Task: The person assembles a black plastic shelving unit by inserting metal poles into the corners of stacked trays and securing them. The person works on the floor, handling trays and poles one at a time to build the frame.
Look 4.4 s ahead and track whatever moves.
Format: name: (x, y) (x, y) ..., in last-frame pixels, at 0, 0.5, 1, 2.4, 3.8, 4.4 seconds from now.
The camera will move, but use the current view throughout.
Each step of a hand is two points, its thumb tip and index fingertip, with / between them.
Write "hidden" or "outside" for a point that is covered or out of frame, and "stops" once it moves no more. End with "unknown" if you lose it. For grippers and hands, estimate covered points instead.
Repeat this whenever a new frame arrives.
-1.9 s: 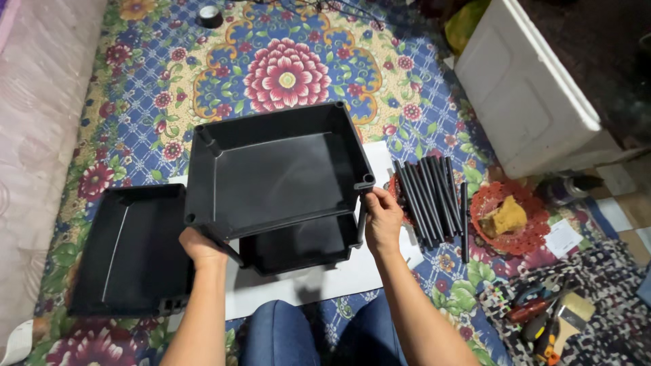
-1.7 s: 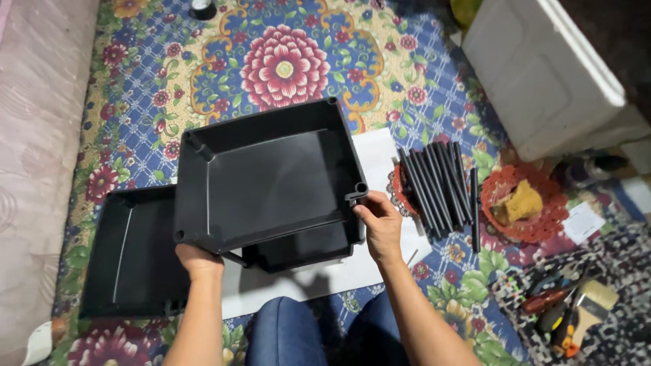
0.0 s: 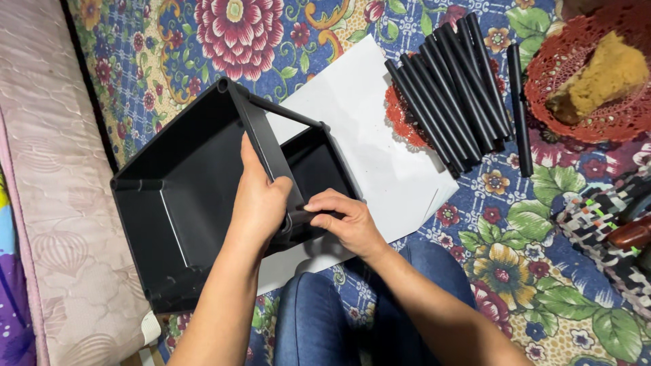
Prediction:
black plastic tray shelving unit: (224, 198) (216, 167) (229, 130) (221, 131) (217, 144) (210, 145)
left hand: (280, 181)/(244, 126) (250, 167)/(229, 105) (264, 163)/(251, 156) (296, 80)/(261, 19) (277, 120)/(279, 96) (273, 117)/(258, 106)
right hand: (314, 223)/(309, 210) (285, 213)/(282, 194) (276, 210)/(276, 193) (291, 84)/(286, 60) (286, 120)/(284, 98) (285, 135)/(284, 125)

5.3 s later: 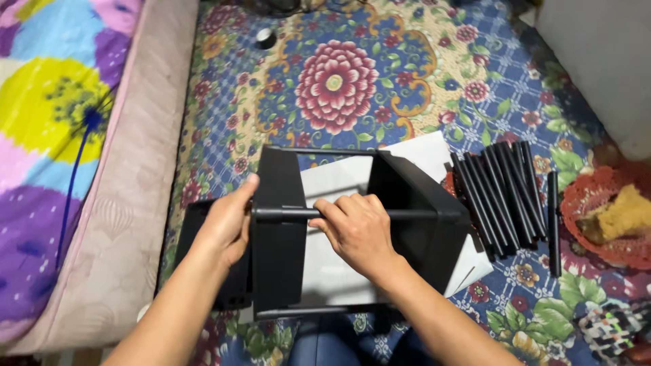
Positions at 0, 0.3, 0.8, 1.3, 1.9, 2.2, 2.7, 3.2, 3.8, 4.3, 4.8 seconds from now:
black plastic tray shelving unit: (351, 234) (334, 280) (324, 209) (338, 248) (328, 257) (328, 254) (332, 252) (308, 248) (250, 338) outside outside
left hand: (253, 180)/(265, 195) (255, 244)/(257, 237) (256, 260)/(254, 235) (275, 294)/(275, 272) (249, 188)/(260, 190) (257, 196)/(268, 204) (259, 198)/(269, 206) (242, 230)/(235, 210) outside outside outside
right hand: (311, 223)/(319, 207) (285, 287)/(288, 266) (299, 296)/(303, 283) (307, 186)/(314, 163) (296, 213)/(303, 203) (293, 217)/(299, 205) (294, 218)/(300, 207) (281, 247)/(297, 249) outside outside outside

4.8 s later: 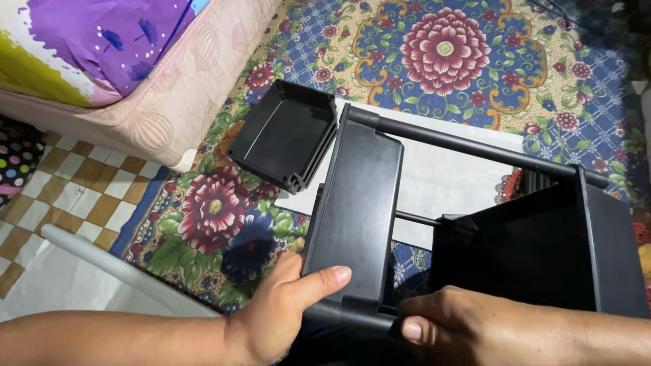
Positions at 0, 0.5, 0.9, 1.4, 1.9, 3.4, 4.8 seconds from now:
black plastic tray shelving unit: (458, 239) (458, 242) (463, 228) (463, 230) (466, 231) (443, 244) (445, 239)
left hand: (339, 273)/(361, 264) (339, 274)/(358, 277) (353, 248)/(358, 268) (349, 244)/(364, 249) (349, 249)/(365, 263) (359, 136)/(377, 157) (364, 176)/(374, 190)
right hand: (395, 320)/(412, 361) (393, 328)/(425, 361) (405, 290)/(424, 346) (391, 301)/(428, 340) (390, 304)/(430, 343) (420, 188)/(440, 195) (409, 216)/(429, 219)

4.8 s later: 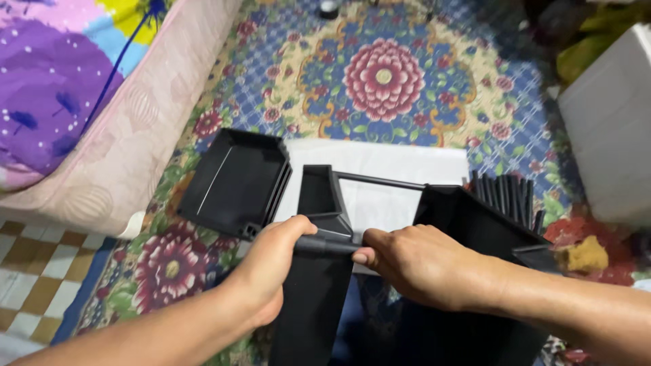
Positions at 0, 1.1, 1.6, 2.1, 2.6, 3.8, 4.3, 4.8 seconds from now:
black plastic tray shelving unit: (397, 269) (378, 238) (388, 233) (395, 235) (394, 229) (402, 219) (396, 235) (399, 258)
left hand: (311, 218)/(324, 231) (327, 268)/(325, 230) (303, 195)/(304, 182) (301, 215)/(313, 219) (301, 217)/(315, 223) (296, 213)/(316, 213) (281, 177)/(307, 208) (322, 217)/(326, 225)
right hand: (359, 253)/(380, 252) (384, 151)/(391, 168) (371, 219)/(384, 216) (351, 264)/(363, 279) (342, 274)/(358, 296) (392, 126)/(408, 103) (382, 187)/(392, 191) (374, 259)/(400, 283)

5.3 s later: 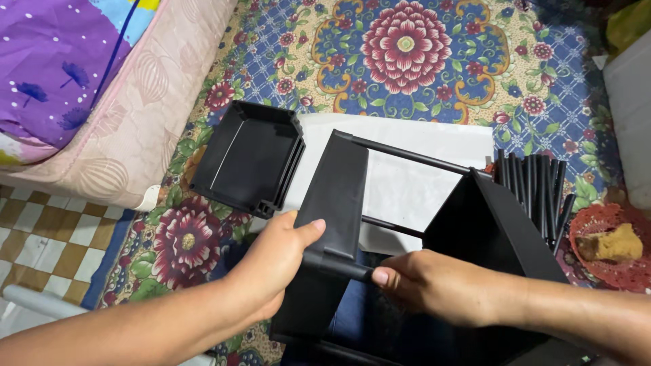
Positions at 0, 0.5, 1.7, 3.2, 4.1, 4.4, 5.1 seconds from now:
black plastic tray shelving unit: (412, 249) (418, 240) (385, 88) (433, 100) (431, 125) stops
left hand: (322, 223)/(335, 229) (320, 226)/(330, 228) (444, 146)/(437, 139) (368, 105)/(370, 101) (322, 163)/(320, 169) (369, 182)/(375, 192) (431, 215)/(433, 192)
right hand: (372, 273)/(400, 303) (370, 282)/(390, 297) (434, 101)/(436, 90) (513, 97)/(543, 79) (555, 131)/(560, 131) (397, 196)/(388, 189) (501, 189)/(439, 171)

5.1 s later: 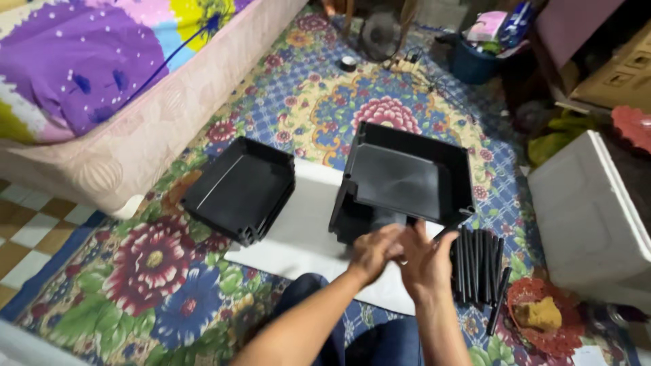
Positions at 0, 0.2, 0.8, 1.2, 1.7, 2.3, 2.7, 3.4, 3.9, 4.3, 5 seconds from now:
black metal pole: hidden hidden hidden hidden hidden (524, 206) (459, 146) (387, 141) (374, 143) (377, 145) (373, 149)
left hand: (404, 251)/(405, 234) (356, 239)/(366, 251) (235, 243)/(238, 246) (301, 230)/(304, 231) (347, 176)/(334, 164) (359, 193)/(344, 164) (366, 199)/(342, 170) (365, 201)/(350, 173) (366, 199)/(344, 165) (366, 200)/(345, 167) (366, 205)/(344, 171)
right hand: (457, 229)/(412, 215) (384, 216)/(369, 205) (389, 299)/(389, 300) (458, 279)/(463, 280) (453, 272)/(469, 273) (504, 219)/(505, 222) (420, 169)/(422, 165) (355, 173)/(361, 166) (352, 176)/(354, 169) (350, 178)/(356, 169) (353, 154)/(352, 174)

